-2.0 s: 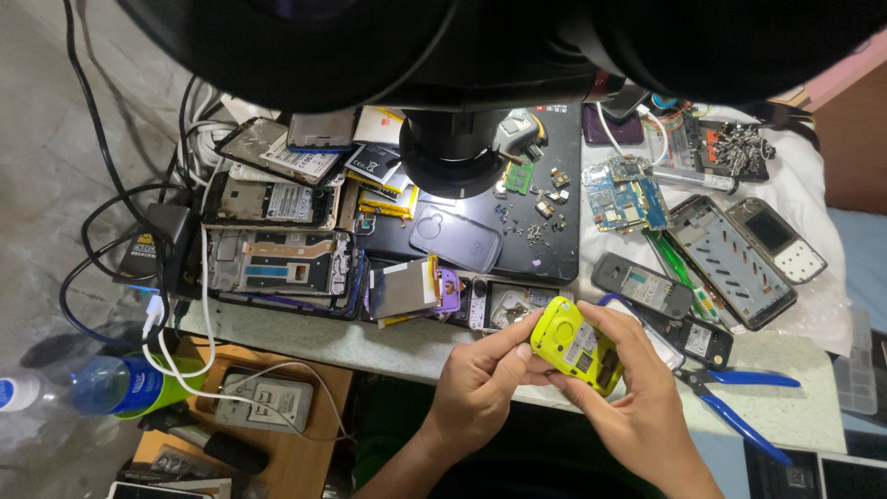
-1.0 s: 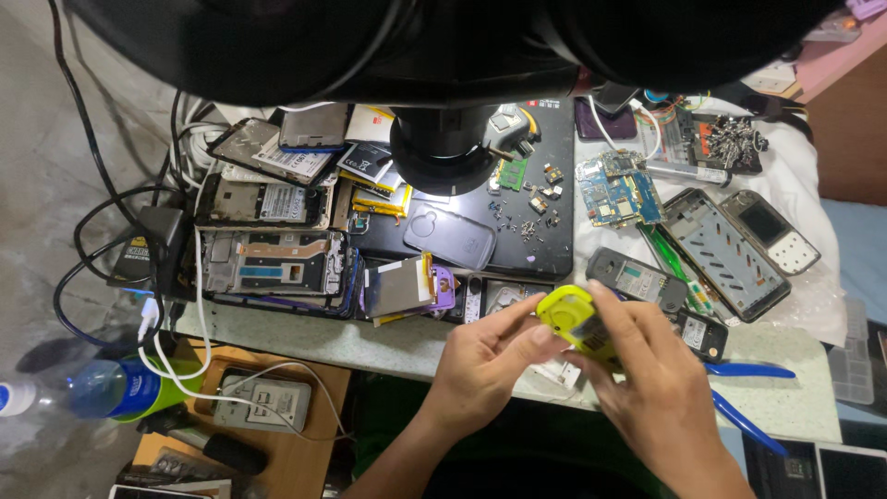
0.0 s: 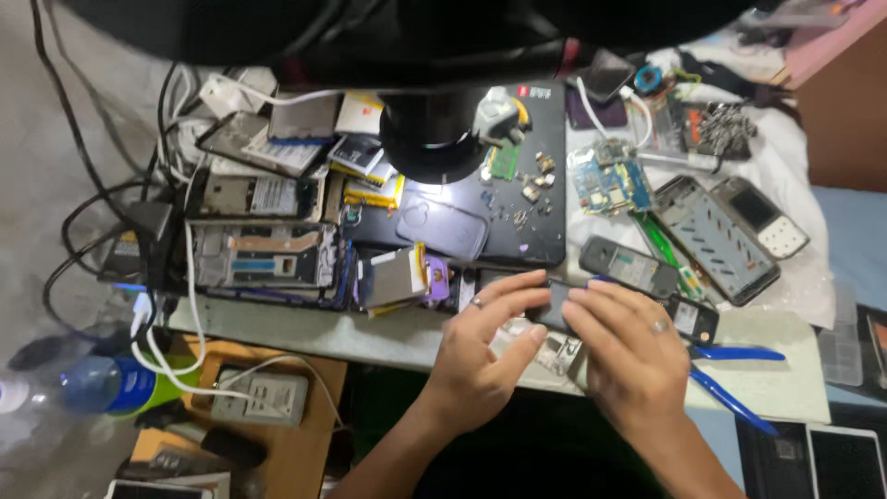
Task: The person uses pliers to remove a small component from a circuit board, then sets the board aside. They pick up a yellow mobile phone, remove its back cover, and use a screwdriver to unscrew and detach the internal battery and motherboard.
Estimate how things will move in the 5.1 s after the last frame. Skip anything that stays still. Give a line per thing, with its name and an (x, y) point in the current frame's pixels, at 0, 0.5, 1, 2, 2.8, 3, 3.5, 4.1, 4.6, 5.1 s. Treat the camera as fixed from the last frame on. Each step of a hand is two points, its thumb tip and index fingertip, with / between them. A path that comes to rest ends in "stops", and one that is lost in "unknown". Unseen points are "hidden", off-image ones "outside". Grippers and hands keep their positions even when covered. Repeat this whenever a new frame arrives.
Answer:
yellow mobile phone: (557, 306) (558, 332) (518, 333) (530, 347) (526, 340) (524, 339) (525, 348) (515, 347) (525, 344) (528, 351)
thin silver metal pry tool: hidden hidden hidden hidden (656, 329) (686, 342) (648, 366) (640, 323) (632, 321) (631, 326)
left hand: (536, 335)/(543, 297) (538, 334)/(534, 288) (499, 313)/(503, 265) (516, 328)/(545, 300) (514, 320)/(539, 292) (513, 319)/(537, 289) (518, 335)/(533, 290) (515, 338)/(529, 293) (526, 357)/(537, 303) (541, 369)/(541, 306)
right hand: (594, 328)/(576, 309) (572, 350)/(564, 312) (518, 399)/(549, 307) (592, 346)/(596, 336) (690, 339)/(689, 331) (758, 355)/(757, 351) (624, 371)/(630, 356) (596, 328)/(605, 317) (593, 315)/(591, 312) (585, 328)/(589, 320)

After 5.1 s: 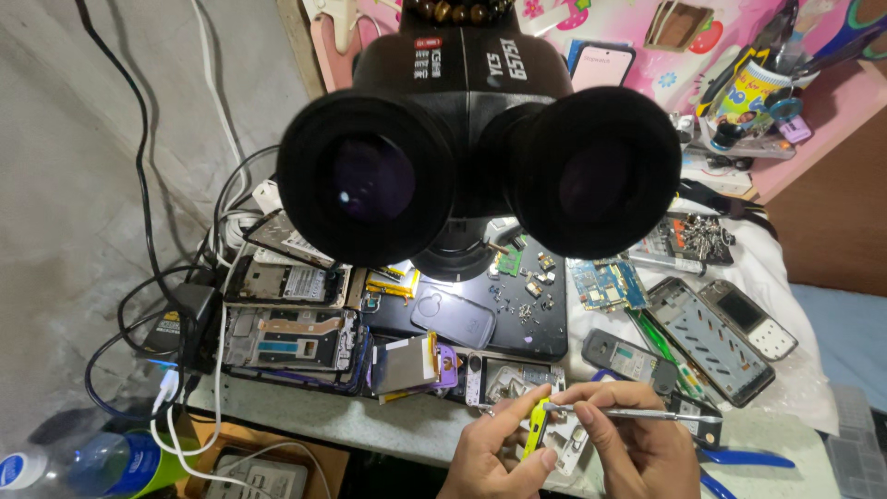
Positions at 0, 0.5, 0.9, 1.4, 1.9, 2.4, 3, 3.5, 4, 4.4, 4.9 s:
yellow mobile phone: (534, 434) (532, 433) (512, 427) (514, 409) (515, 404) (528, 424) (535, 418) (548, 447) (551, 456) stops
thin silver metal pry tool: (631, 412) (644, 436) (619, 457) (628, 481) (631, 481) (626, 437) (670, 421) (663, 428) (660, 435) stops
left hand: (547, 452)/(546, 388) (543, 447)/(538, 385) (507, 379)/(518, 369) (508, 365)/(512, 354) (508, 359)/(510, 348) (513, 381)/(526, 368) (571, 436)/(518, 359) (573, 461)/(551, 434) (573, 465)/(550, 438) (573, 463)/(551, 438) (575, 458)/(549, 435)
right hand: (587, 412)/(591, 404) (591, 428)/(596, 419) (566, 451)/(572, 442) (579, 471)/(586, 460) (582, 469)/(588, 458) (578, 427)/(586, 416) (646, 434)/(678, 386) (620, 437)/(642, 419) (612, 439)/(636, 426) stops

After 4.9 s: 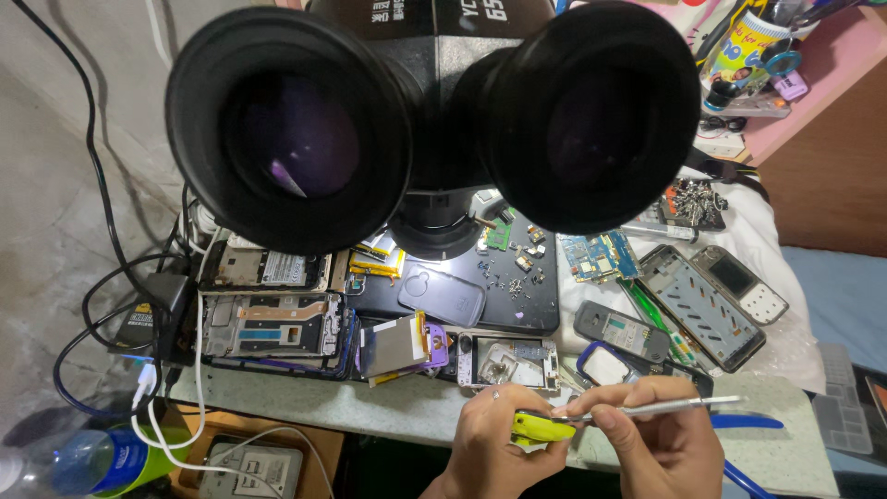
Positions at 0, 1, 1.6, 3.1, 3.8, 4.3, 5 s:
thin silver metal pry tool: (654, 408) (672, 426) (668, 430) (669, 425) (634, 399) stops
left hand: (567, 431)/(541, 410) (570, 425)/(528, 399) (567, 426)/(530, 399) (564, 428)/(529, 397) (563, 443)/(534, 400) (561, 444)/(534, 401) (582, 452)/(547, 412)
right hand: (605, 411)/(628, 402) (615, 415)/(644, 407) (605, 418)/(631, 406) (612, 420)/(638, 412) (595, 412)/(611, 397) (589, 422)/(608, 404) (587, 415)/(598, 402)

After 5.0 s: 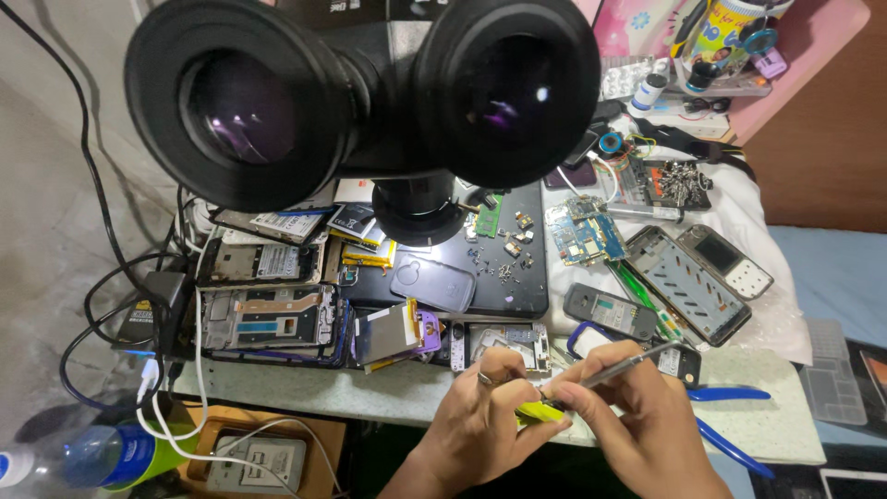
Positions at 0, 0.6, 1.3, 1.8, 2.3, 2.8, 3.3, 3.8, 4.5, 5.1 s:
yellow mobile phone: (541, 412) (535, 401) (535, 399) (531, 393) (541, 403) (536, 393) (521, 391) (515, 400) (522, 380) (517, 387)
thin silver metal pry tool: (618, 369) (641, 365) (625, 361) (628, 359) (604, 353) (619, 362) (620, 362) (606, 384) (612, 364) (614, 388)
left hand: (568, 426)/(530, 387) (559, 411)/(527, 379) (560, 411)/(527, 378) (554, 403)/(527, 369) (564, 411)/(536, 385) (563, 408)/(540, 374) (567, 422)/(514, 371) (560, 443)/(501, 382) (535, 362)/(517, 358) (553, 436)/(514, 366)
right hand: (573, 391)/(583, 379) (601, 374)/(615, 363) (586, 385)/(586, 378) (587, 376)/(588, 369) (574, 383)/(574, 384) (570, 396)/(569, 387) (569, 393)/(566, 388) (556, 401)/(555, 396) (563, 383)/(559, 380) (562, 393)/(561, 384)

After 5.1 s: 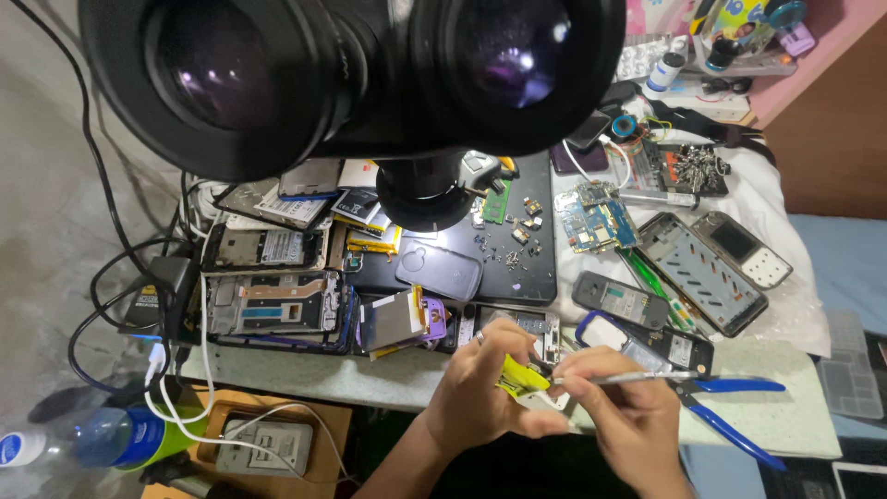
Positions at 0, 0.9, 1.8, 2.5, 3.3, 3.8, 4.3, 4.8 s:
yellow mobile phone: (524, 377) (526, 377) (529, 384) (532, 385) (519, 359) (511, 371) (505, 371) (499, 372)
thin silver metal pry tool: (624, 378) (628, 373) (607, 396) (600, 340) (628, 367) (607, 340) (586, 346) (573, 318)
left hand: (561, 427)/(521, 356) (556, 398)/(522, 336) (563, 399)/(504, 306) (560, 409)/(503, 304) (515, 367)/(508, 332) (539, 387)/(532, 344) (529, 387)/(522, 343) (524, 388)/(510, 344)
right hand: (570, 383)/(569, 374) (571, 371)/(569, 360) (554, 377)/(555, 366) (555, 343)/(558, 337) (572, 357)/(571, 352) (561, 351)/(557, 350) (550, 343)/(549, 344) (544, 329)/(535, 338)

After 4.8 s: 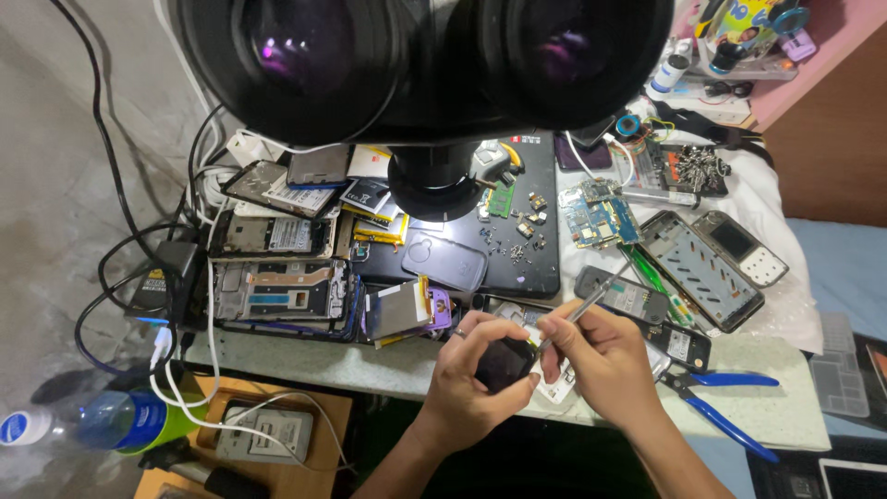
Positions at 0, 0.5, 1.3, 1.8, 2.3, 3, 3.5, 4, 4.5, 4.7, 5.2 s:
yellow mobile phone: (506, 363) (503, 364) (498, 359) (498, 357) (493, 345) (496, 340) (505, 337) (522, 330) stops
thin silver metal pry tool: (579, 312) (579, 299) (597, 351) (557, 357) (574, 339) (593, 411) (606, 385) (570, 377) (612, 358) (613, 359) (614, 350)
left hand: (530, 379)/(518, 335) (502, 344)/(510, 330) (497, 315)/(505, 316) (507, 322)/(502, 313) (522, 337)/(506, 315) (528, 329)/(506, 308) (533, 321)/(516, 301) (556, 324)/(534, 299) (555, 313)/(532, 290) (552, 308)/(534, 288) (551, 301)/(536, 283)
right hand: (550, 322)/(541, 331) (547, 311)/(537, 327) (551, 352)/(543, 355) (521, 356)/(528, 362) (527, 349)/(520, 363) (541, 388)/(535, 388) (551, 378)/(541, 382) (536, 380)/(537, 378) (563, 362)/(550, 366) (580, 358)/(562, 363) (583, 344)/(564, 357)

